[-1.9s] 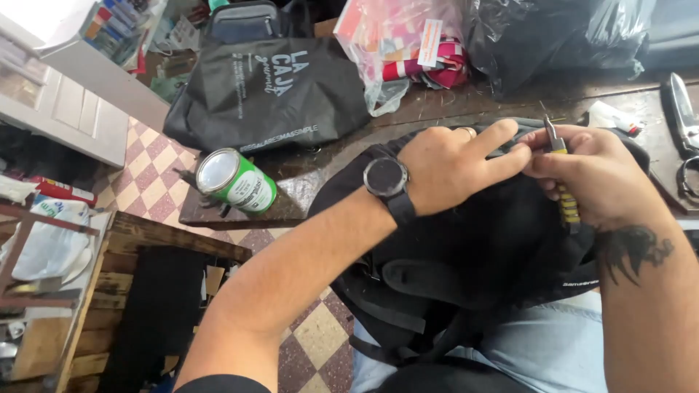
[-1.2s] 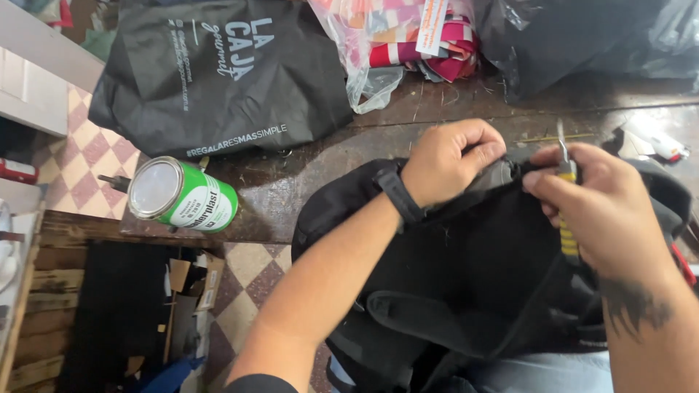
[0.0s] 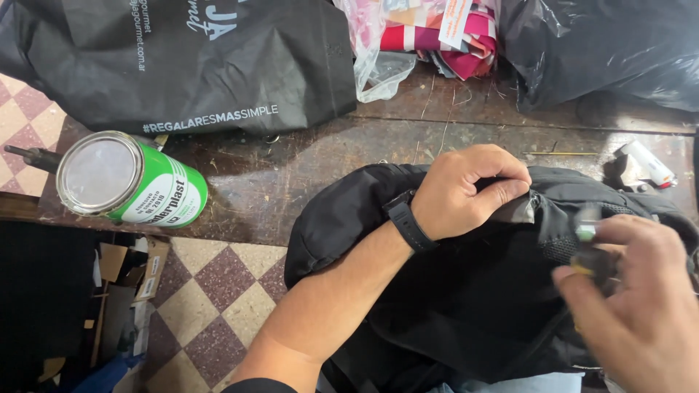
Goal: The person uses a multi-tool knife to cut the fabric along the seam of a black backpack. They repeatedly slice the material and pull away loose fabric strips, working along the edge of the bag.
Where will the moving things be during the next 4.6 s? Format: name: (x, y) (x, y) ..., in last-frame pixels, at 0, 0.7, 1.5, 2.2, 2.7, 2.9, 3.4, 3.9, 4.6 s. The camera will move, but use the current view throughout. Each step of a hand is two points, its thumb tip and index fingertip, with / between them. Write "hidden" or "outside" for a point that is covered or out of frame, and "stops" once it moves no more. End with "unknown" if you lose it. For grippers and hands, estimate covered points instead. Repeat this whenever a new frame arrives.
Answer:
yellow and grey utility knife: (588, 262) (547, 264) (536, 268) (538, 268) (577, 272) (596, 277) (580, 264) (573, 269) (568, 259)
left hand: (524, 184)/(525, 186) (526, 189)/(528, 192) (525, 187)/(526, 191) (547, 188)/(544, 197) (560, 178)/(553, 184) (552, 180)/(548, 184) (554, 180)/(548, 184) (555, 177)/(551, 183) (561, 178)/(557, 184)
right hand: (563, 278)/(597, 230) (535, 268)/(545, 230) (525, 264)/(542, 235) (528, 268)/(531, 236) (562, 278)/(570, 243) (588, 271)/(596, 223) (579, 255)/(576, 218) (572, 256)/(566, 225) (571, 254)/(565, 223)

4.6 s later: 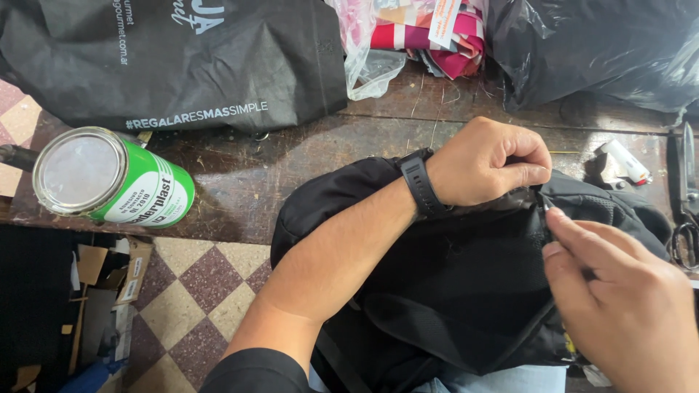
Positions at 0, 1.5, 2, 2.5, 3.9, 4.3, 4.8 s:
yellow and grey utility knife: (555, 253) (500, 238) (508, 249) (586, 256) (553, 222) (546, 220) (516, 229)
left hand: (549, 175)/(545, 180) (532, 173)/(526, 180) (519, 195)/(518, 196) (526, 202)/(530, 196) (537, 181)/(517, 188) (536, 182)/(512, 189) (518, 183)/(513, 193)
right hand: (557, 248)/(552, 218) (515, 229)/(506, 234) (529, 233)/(511, 234) (538, 244)/(567, 216) (563, 230)/(554, 206) (559, 237)/(558, 197) (523, 214)/(521, 204)

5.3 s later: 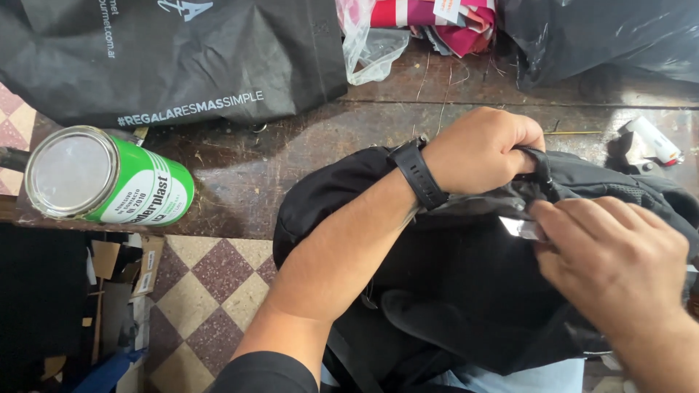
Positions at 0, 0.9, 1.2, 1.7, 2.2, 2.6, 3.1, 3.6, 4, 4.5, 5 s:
yellow and grey utility knife: (531, 231) (534, 236) (620, 250) (631, 210) (574, 204) (632, 198) (649, 210) (591, 278) (593, 267) (669, 304) (597, 267)
black backpack: (475, 264) (470, 267) (483, 263) (487, 265) (491, 269) (496, 272) (498, 267) (494, 269) stops
left hand: (531, 161)/(534, 169) (529, 166)/(526, 175) (515, 214)/(522, 219) (534, 226)/(536, 214) (536, 215)/(537, 198) (549, 213)/(553, 202) (547, 217)/(550, 205) (548, 222)/(547, 199) (545, 225)/(548, 201) (536, 227)/(555, 205) (542, 228)/(546, 203)
right hand: (550, 213)/(539, 214) (550, 242)/(535, 214) (583, 229)/(595, 201) (582, 196)/(591, 173) (572, 213)/(567, 188) (583, 200)/(592, 184) (598, 209)/(618, 186) (579, 275)/(575, 243) (581, 264)/(584, 229) (671, 258)/(678, 221) (590, 266)/(585, 234)

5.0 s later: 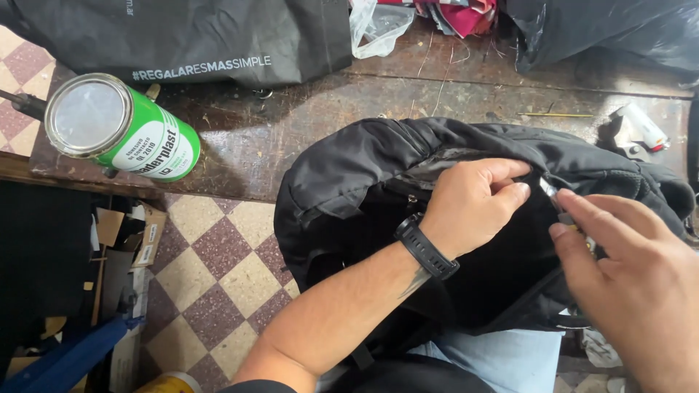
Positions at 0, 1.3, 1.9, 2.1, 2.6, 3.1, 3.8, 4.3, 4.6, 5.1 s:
yellow and grey utility knife: (570, 224) (557, 236) (595, 249) (611, 211) (603, 174) (594, 189) (566, 232) (560, 229) (563, 229) (578, 259)
left hand: (523, 189)/(530, 169) (516, 182)/(524, 184) (516, 185)/(521, 188) (526, 186)/(530, 185) (528, 183)/(530, 193) (523, 188)/(528, 169) (522, 189)/(531, 169) (517, 190)/(533, 169) (514, 194)/(535, 168) (514, 197)/(538, 165)
right hand: (564, 223)/(562, 193) (547, 231)/(553, 201) (578, 246)/(585, 211) (566, 201)/(603, 160) (569, 168)/(571, 154) (564, 184)/(577, 151) (555, 228)/(553, 200) (546, 224)/(547, 200) (554, 227)/(555, 202) (569, 219)/(560, 201)

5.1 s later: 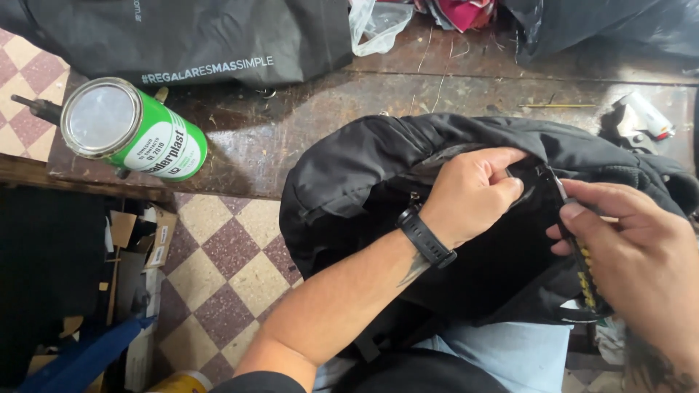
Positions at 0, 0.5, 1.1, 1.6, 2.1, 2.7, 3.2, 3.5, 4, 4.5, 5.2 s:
yellow and grey utility knife: (578, 246) (565, 220) (561, 224) (625, 202) (595, 163) (593, 161) (604, 154) (664, 194) (637, 209) (619, 200) (588, 193)
black backpack: (478, 224) (478, 222) (476, 224) (483, 227) (484, 229) (490, 231) (490, 233) (501, 233) (520, 242) (535, 242) (517, 242)
left hand: (513, 186)/(537, 154) (512, 188)/(527, 151) (508, 189)/(527, 151) (522, 182)/(528, 182) (526, 179)/(536, 157) (533, 168)/(540, 173) (524, 177)/(527, 175) (556, 206)/(546, 166) (550, 165)/(556, 159) (561, 150)/(558, 154) (553, 138)/(545, 157)
right hand: (568, 206)/(559, 189) (554, 214)/(550, 191) (552, 216)/(551, 191) (592, 185)/(603, 153) (576, 155)/(582, 140) (557, 164)/(573, 139) (565, 154)/(578, 147) (630, 156)/(643, 142) (602, 185)/(610, 169) (587, 176)/(601, 170) (564, 185)/(593, 154)

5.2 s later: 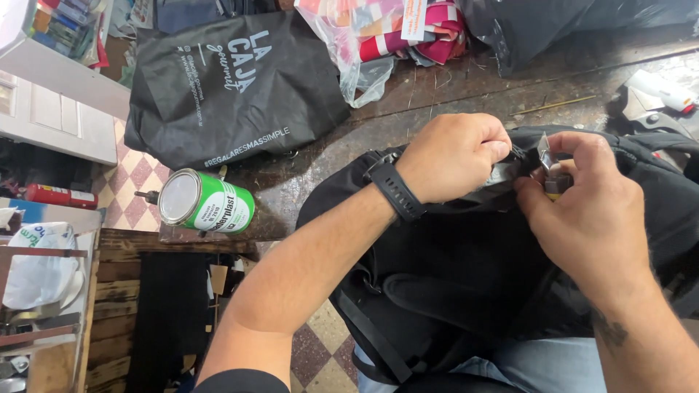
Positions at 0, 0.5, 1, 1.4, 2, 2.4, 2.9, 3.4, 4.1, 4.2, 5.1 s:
yellow and grey utility knife: (554, 188) (594, 233) (605, 234) (480, 266) (466, 234) (466, 233) (464, 232) (458, 226) (459, 236) (462, 238) (459, 231)
left hand: (496, 145)/(498, 162) (494, 149)/(500, 153) (493, 157)/(491, 166) (496, 154)/(483, 164) (499, 155)/(491, 168) (501, 153)/(491, 168) (504, 152)/(492, 168) (500, 152)/(492, 167) (498, 152)/(482, 172) (494, 150)/(480, 170) (496, 150)/(476, 169)
right hand: (524, 184)/(551, 150) (565, 208)/(599, 180) (587, 234)/(646, 179) (504, 246)/(485, 210) (490, 216)/(469, 197) (491, 215)/(468, 194) (489, 215)/(468, 193) (481, 212)/(465, 185) (484, 206)/(460, 199) (486, 207)/(460, 196) (489, 197)/(469, 195)

